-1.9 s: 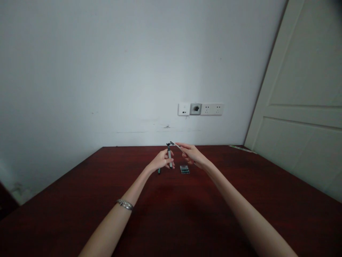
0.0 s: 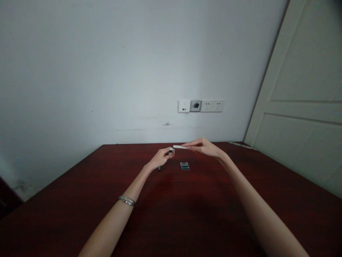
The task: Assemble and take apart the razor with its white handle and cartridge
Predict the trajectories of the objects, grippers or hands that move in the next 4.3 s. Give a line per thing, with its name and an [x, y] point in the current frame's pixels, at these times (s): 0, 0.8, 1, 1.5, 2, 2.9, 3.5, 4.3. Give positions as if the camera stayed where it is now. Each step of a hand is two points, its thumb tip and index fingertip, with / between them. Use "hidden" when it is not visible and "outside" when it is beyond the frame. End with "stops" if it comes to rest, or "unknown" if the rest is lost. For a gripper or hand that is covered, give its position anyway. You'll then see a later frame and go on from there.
long white cleaning brush: [186, 148] [185, 144] [184, 145] [192, 138] [185, 156] [178, 166] [187, 161] [180, 174]
right hand: [188, 149]/[182, 147] [185, 143]/[185, 147] [183, 145]/[183, 149] [192, 138]/[191, 142] [181, 149]/[180, 150] [173, 159]/[172, 162] [184, 155]/[180, 155] [182, 175]/[180, 175]

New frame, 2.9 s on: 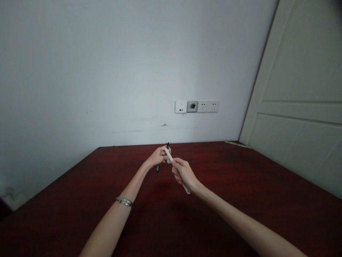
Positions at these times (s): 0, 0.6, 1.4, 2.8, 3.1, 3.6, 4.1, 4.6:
long white cleaning brush: [176, 167] [185, 161] [179, 174] [176, 178] [177, 183] stops
right hand: [171, 160]/[170, 163] [181, 156]/[177, 156] [180, 176]/[178, 176] [172, 178]/[175, 178] [180, 166]/[180, 167] [186, 165]/[184, 165] stops

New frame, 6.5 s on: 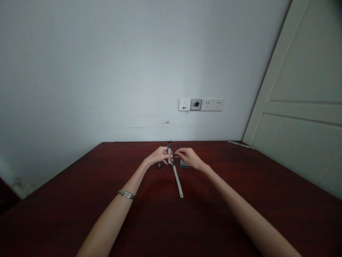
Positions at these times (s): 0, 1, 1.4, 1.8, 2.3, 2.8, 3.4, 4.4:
white and black razor handle: [169, 153] [167, 151] [161, 144] [169, 151] [173, 156] stops
green and black razor cartridge: [176, 155] [175, 152] [178, 146] [176, 141] [174, 144] stops
left hand: [174, 156]/[172, 155] [172, 153]/[170, 151] [167, 145]/[165, 145] [175, 155]/[171, 153] [177, 159]/[172, 160] stops
right hand: [177, 153]/[175, 157] [179, 153]/[176, 151] [181, 147]/[179, 145] [181, 143]/[179, 141] [177, 146]/[174, 143] [177, 146]/[175, 143] [176, 146]/[174, 144] [177, 148]/[175, 146]

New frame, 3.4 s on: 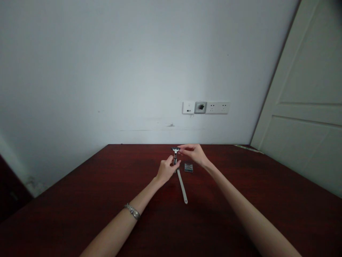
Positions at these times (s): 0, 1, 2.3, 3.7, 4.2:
white and black razor handle: [175, 159] [177, 161] [170, 153] [168, 172] [169, 174]
green and black razor cartridge: [177, 148] [177, 151] [167, 140] [168, 163] [167, 165]
left hand: [179, 162]/[175, 164] [181, 162]/[177, 166] [173, 149]/[175, 148] [159, 158]/[160, 155] [159, 158]/[160, 159]
right hand: [180, 151]/[178, 148] [181, 152]/[179, 150] [182, 152]/[183, 156] [167, 175]/[169, 178] [167, 177]/[171, 179]

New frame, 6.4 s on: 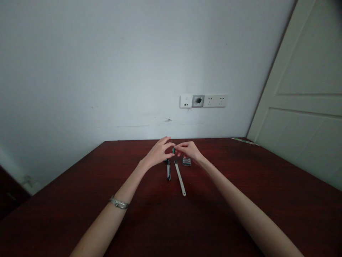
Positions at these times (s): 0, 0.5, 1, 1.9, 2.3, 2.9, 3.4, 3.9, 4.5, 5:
green and black razor cartridge: [174, 151] [177, 144] [173, 144] [172, 150] [172, 152] [187, 157] stops
left hand: [173, 155]/[176, 147] [172, 149]/[171, 145] [171, 144]/[172, 144] [169, 149]/[170, 151] [169, 150]/[170, 153] [159, 150]/[160, 150] [158, 151]/[159, 151] [158, 152]/[159, 152] [158, 153]/[159, 153] [166, 161]/[163, 165]
right hand: [175, 147]/[174, 150] [179, 141]/[179, 143] [176, 142]/[177, 143] [176, 152]/[175, 150] [176, 154]/[175, 153] [190, 158]/[190, 158] [190, 161]/[191, 161] [189, 162]/[190, 161] [187, 167]/[185, 154] [188, 158]/[187, 151]

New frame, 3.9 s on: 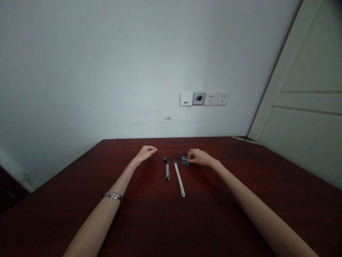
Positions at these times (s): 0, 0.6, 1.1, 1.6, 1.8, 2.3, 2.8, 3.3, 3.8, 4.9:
white and black razor handle: [167, 170] [167, 170] [167, 170] [167, 171] [168, 171] [175, 151] [199, 145] [249, 157] [249, 162] [250, 162]
green and black razor cartridge: [165, 159] [165, 159] [165, 159] [168, 151] [170, 147] [173, 138] [196, 131] [243, 146] [241, 151] [241, 152]
left hand: [157, 150]/[158, 151] [156, 151]/[157, 152] [165, 161]/[161, 164] [170, 167]/[166, 166] [170, 167]/[166, 166] [176, 149]/[172, 151] [199, 141]/[192, 147] [179, 154]/[174, 158] [175, 156]/[171, 160] [181, 169]/[175, 174]
right hand: [188, 161]/[189, 161] [187, 166]/[184, 153] [188, 157]/[186, 150] [187, 155]/[185, 153] [186, 155]/[183, 153] [176, 160]/[185, 162] [200, 153]/[203, 157] [249, 163]/[255, 169] [250, 167]/[256, 171] [223, 172]/[230, 178]

